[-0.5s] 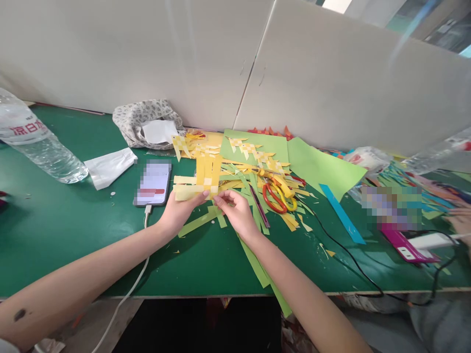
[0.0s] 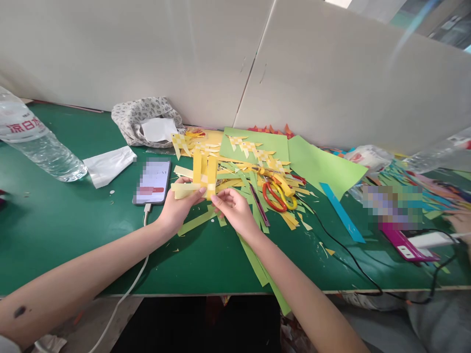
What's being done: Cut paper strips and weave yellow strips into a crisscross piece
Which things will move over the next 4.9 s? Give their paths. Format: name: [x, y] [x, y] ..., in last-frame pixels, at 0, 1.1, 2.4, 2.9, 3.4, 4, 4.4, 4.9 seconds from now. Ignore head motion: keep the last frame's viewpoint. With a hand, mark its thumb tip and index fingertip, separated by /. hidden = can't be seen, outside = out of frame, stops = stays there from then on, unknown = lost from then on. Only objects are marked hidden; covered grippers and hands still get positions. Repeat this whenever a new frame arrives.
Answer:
woven yellow paper strip piece: [202, 181] [209, 188] [215, 197] stops
left hand: [206, 188]/[193, 183] [215, 198]/[202, 190] [219, 203]/[219, 200] [216, 200]/[212, 202] [216, 199]/[214, 201] [219, 204]/[216, 200] stops
right hand: [212, 197]/[217, 199] [220, 196]/[236, 190] [233, 187]/[248, 188] [236, 187]/[250, 186] [240, 185]/[254, 186] [239, 186]/[254, 187] [243, 183]/[255, 183] [242, 185]/[258, 184]

